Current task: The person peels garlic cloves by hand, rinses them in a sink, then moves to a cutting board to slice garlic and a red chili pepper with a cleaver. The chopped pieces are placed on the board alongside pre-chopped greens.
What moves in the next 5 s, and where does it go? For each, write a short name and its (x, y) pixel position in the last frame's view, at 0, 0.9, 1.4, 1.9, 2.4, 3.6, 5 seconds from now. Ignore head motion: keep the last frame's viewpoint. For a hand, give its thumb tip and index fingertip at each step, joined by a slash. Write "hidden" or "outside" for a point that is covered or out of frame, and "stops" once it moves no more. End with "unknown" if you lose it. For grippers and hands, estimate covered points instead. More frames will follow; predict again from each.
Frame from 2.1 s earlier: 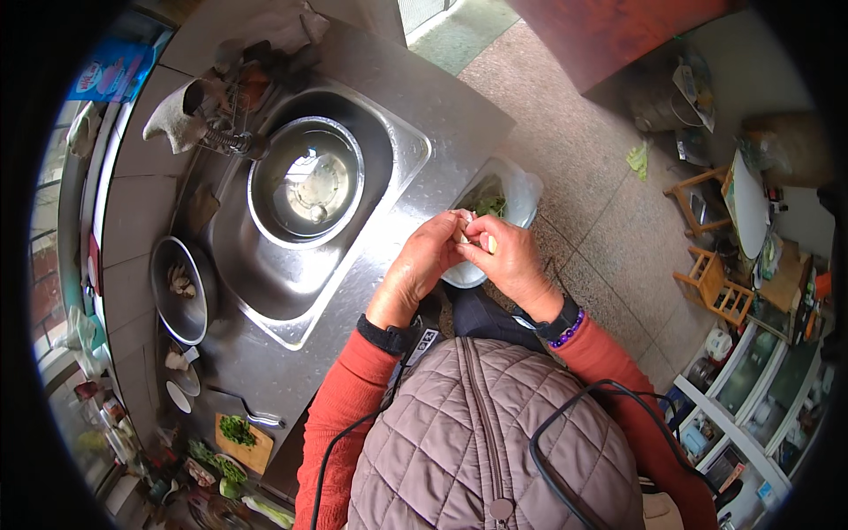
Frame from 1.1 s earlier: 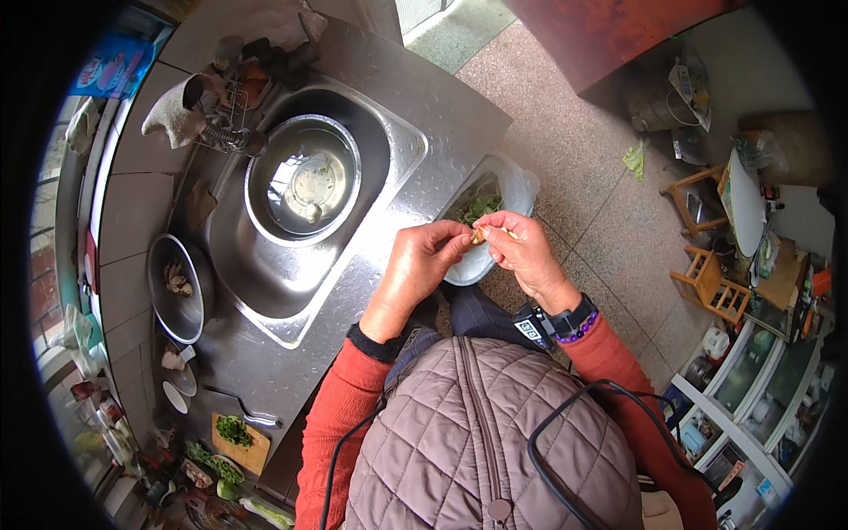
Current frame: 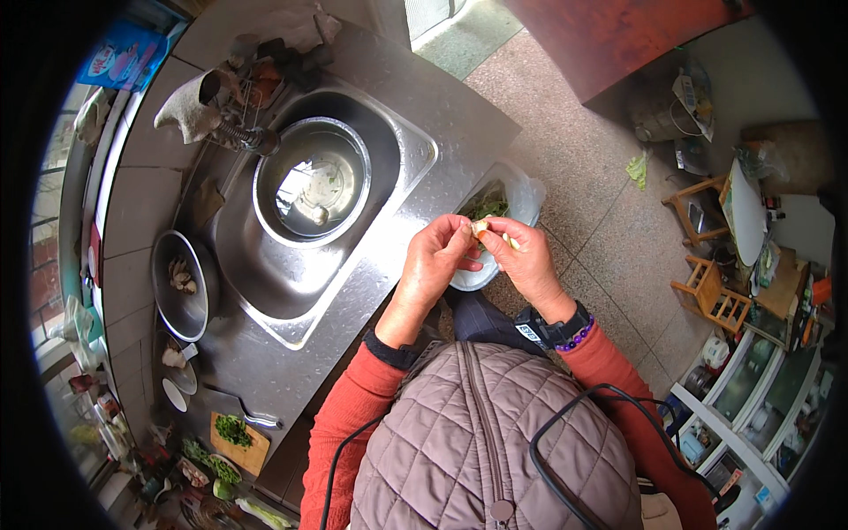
left hand: (466, 220)/(476, 228) (468, 230)/(466, 230) (469, 236)/(472, 231) (460, 236)/(468, 230) (479, 238)/(475, 228) (337, 208)/(336, 201) (323, 236)/(321, 209)
right hand: (481, 236)/(478, 224) (474, 235)/(466, 229) (481, 232)/(467, 214) (481, 241)/(466, 218) (523, 217)/(501, 214) (489, 233)/(482, 238) (327, 222)/(329, 224)

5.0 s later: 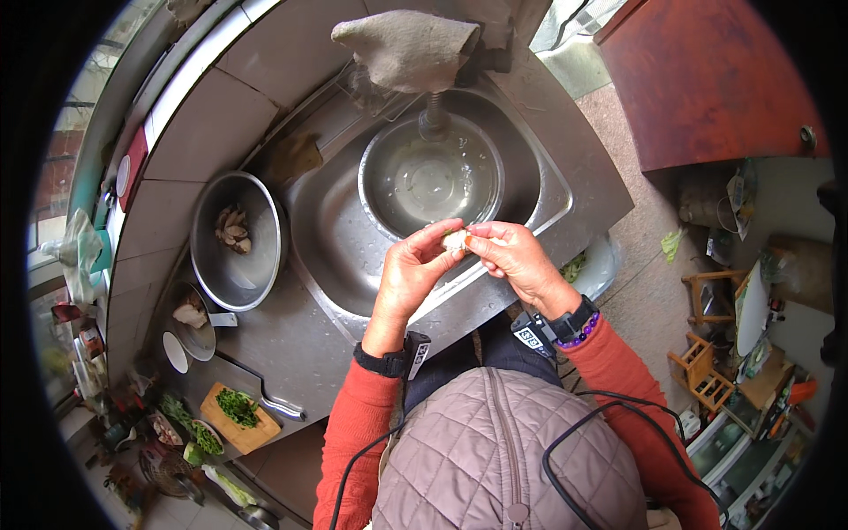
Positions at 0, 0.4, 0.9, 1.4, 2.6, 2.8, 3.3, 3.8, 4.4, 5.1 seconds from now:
handful of peeled garlic cloves: hidden hidden (482, 244) hidden (505, 237) hidden hidden hidden hidden hidden
small garlic clove: (460, 241) (454, 241) (449, 235) (454, 231) (473, 220) (470, 225) (467, 237) (472, 247) (479, 264) (577, 269)
pale garlic clove piece: (450, 244) (435, 230) (425, 244) (420, 249) (429, 218) (425, 216) (417, 210) stops
left hand: (463, 251)/(460, 220) (439, 233)/(437, 209) (446, 236)/(447, 232) (442, 237)/(445, 234) (438, 209)/(435, 193) (452, 231)/(450, 217) (461, 242)/(461, 234) (467, 247)/(471, 250) (471, 262)/(475, 267) (553, 271)/(554, 282)
right hand: (469, 238)/(460, 237) (462, 235)/(452, 232) (455, 241)/(452, 222) (458, 231)/(448, 219) (478, 223)/(469, 208) (477, 228)/(467, 210) (482, 243)/(464, 220) (483, 247)/(465, 227) (491, 265)/(473, 246) (583, 275)/(564, 252)

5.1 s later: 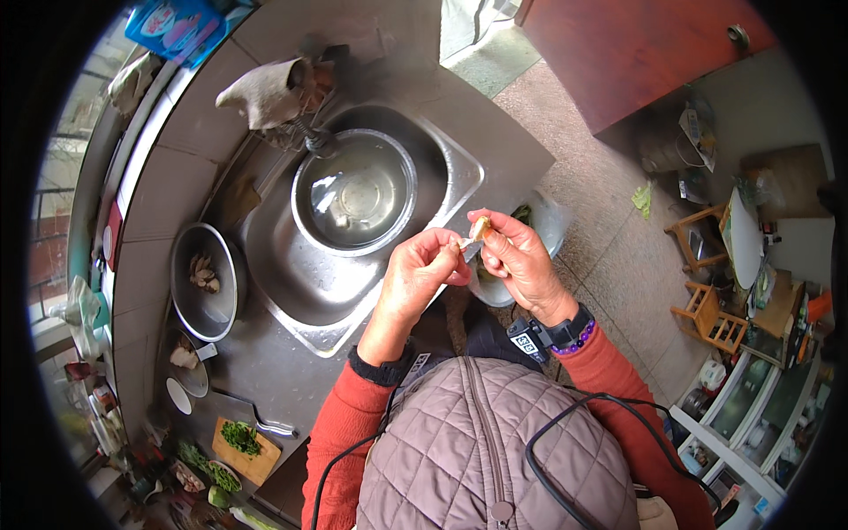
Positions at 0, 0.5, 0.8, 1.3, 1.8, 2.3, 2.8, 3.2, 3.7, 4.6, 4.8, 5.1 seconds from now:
handful of peeled garlic cloves: hidden (544, 243) (541, 243) (542, 244) (542, 244) (533, 265) (529, 261) (533, 251) (564, 267) (506, 265) (494, 261) (474, 250)
small garlic clove: (478, 229) (514, 231) (512, 231) (515, 230) (510, 232) (508, 234) (508, 232) (508, 244) (552, 251) hidden hidden hidden
left hand: (455, 238)/(463, 249) (508, 239)/(503, 223) (502, 235)/(501, 229) (503, 240)/(504, 230) (499, 236)/(500, 227) (499, 232)/(500, 229) (506, 242)/(503, 231) (497, 244)/(499, 235) (517, 276)/(517, 257) (345, 226)/(348, 214) (356, 241)/(359, 238) (332, 218)/(334, 203)
right hand: (486, 234)/(467, 218) (519, 237)/(509, 224) (516, 237)/(509, 228) (527, 223)/(511, 220) (517, 234)/(505, 223) (520, 233)/(501, 226) (521, 232)/(495, 223) (514, 244)/(494, 226) (558, 247)/(546, 242) (496, 242)/(481, 245) (482, 240)/(467, 240) (469, 228)/(451, 224)

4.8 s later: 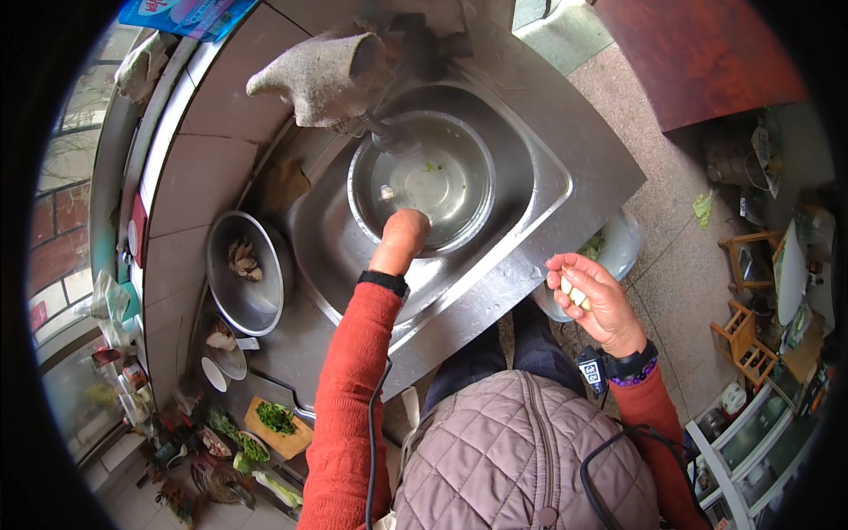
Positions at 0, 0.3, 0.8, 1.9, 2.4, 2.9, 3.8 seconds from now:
handful of peeled garlic cloves: (575, 293) (556, 278) (500, 235) hidden (485, 242) (488, 256) (491, 261)
pale garlic clove piece: (387, 192) (407, 198) (457, 214) (465, 226) (468, 225) (475, 207) (477, 220)
left hand: (416, 229)/(419, 224) (390, 202)/(393, 185) (451, 217)/(454, 199) (452, 241)/(456, 226) (450, 243)/(454, 242) (434, 228)/(440, 215) (463, 250)/(458, 244)
right hand: (567, 267)/(549, 263) (555, 252)/(535, 243) (475, 231)/(466, 223) (463, 226)/(462, 218) (454, 238)/(447, 228) (470, 215)/(449, 215) (476, 229)/(454, 220)

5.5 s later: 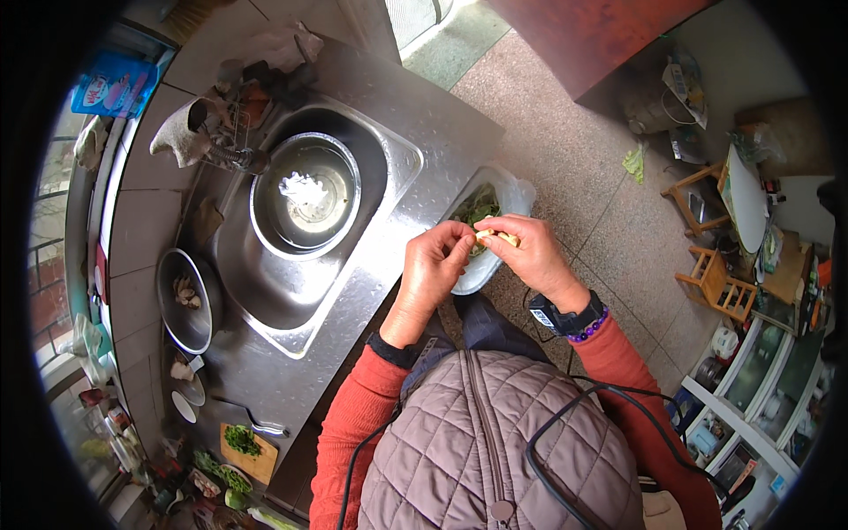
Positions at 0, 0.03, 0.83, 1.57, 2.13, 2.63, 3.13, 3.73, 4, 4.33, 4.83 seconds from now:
handful of peeled garlic cloves: (509, 238) (509, 239) (507, 248) (517, 248) (511, 256) (527, 248) (498, 252) (500, 248) (497, 257) (509, 242) (514, 248)
pale garlic clove piece: (482, 236) (483, 235) (482, 240) (481, 233) (481, 234) (505, 233) hidden hidden hidden hidden hidden
slim garlic clove: hidden hidden hidden (447, 250) hidden hidden (468, 240) (474, 243) (471, 247) (476, 239) (478, 242)
left hand: (471, 237)/(474, 241) (472, 237)/(474, 240) (471, 247)/(472, 245) (471, 238)/(473, 241) (468, 239)/(476, 245) (461, 245)/(465, 240) (458, 236)/(470, 216) (468, 245)/(472, 245) (466, 247)/(465, 252) (462, 238)/(467, 242) (461, 241)/(465, 238)
right hand: (485, 239)/(481, 224) (485, 239)/(481, 224) (484, 245)/(478, 231) (493, 241)/(485, 221) (499, 230)/(482, 227) (514, 222)/(499, 220) (472, 253)/(470, 236) (480, 248)/(481, 235) (478, 252)/(481, 244) (481, 240)/(473, 229) (489, 236)/(472, 229)

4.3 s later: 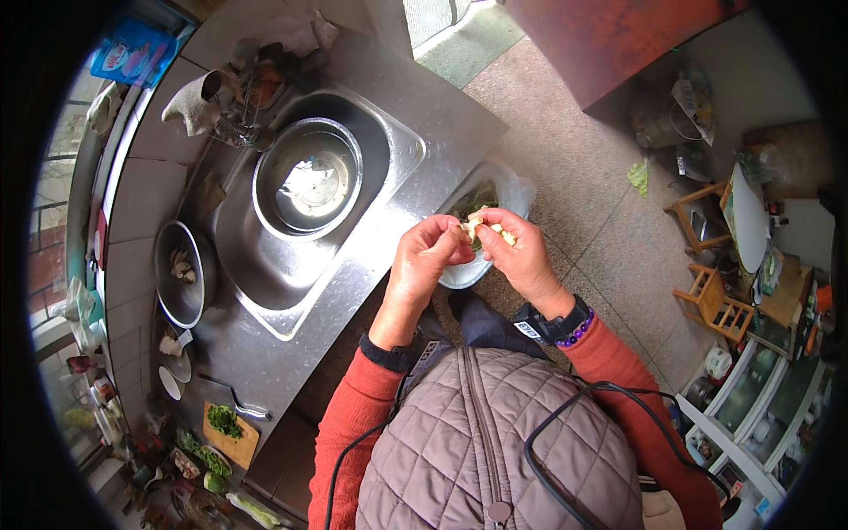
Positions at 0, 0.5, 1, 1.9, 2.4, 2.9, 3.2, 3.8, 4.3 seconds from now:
left hand: (458, 226)/(463, 231) (457, 230)/(461, 228) (463, 234)/(464, 224) (466, 234)/(470, 225) (466, 238)/(461, 232) (468, 233)/(470, 231) (447, 218)/(450, 217) (467, 242)/(463, 230) (475, 231)/(478, 228)

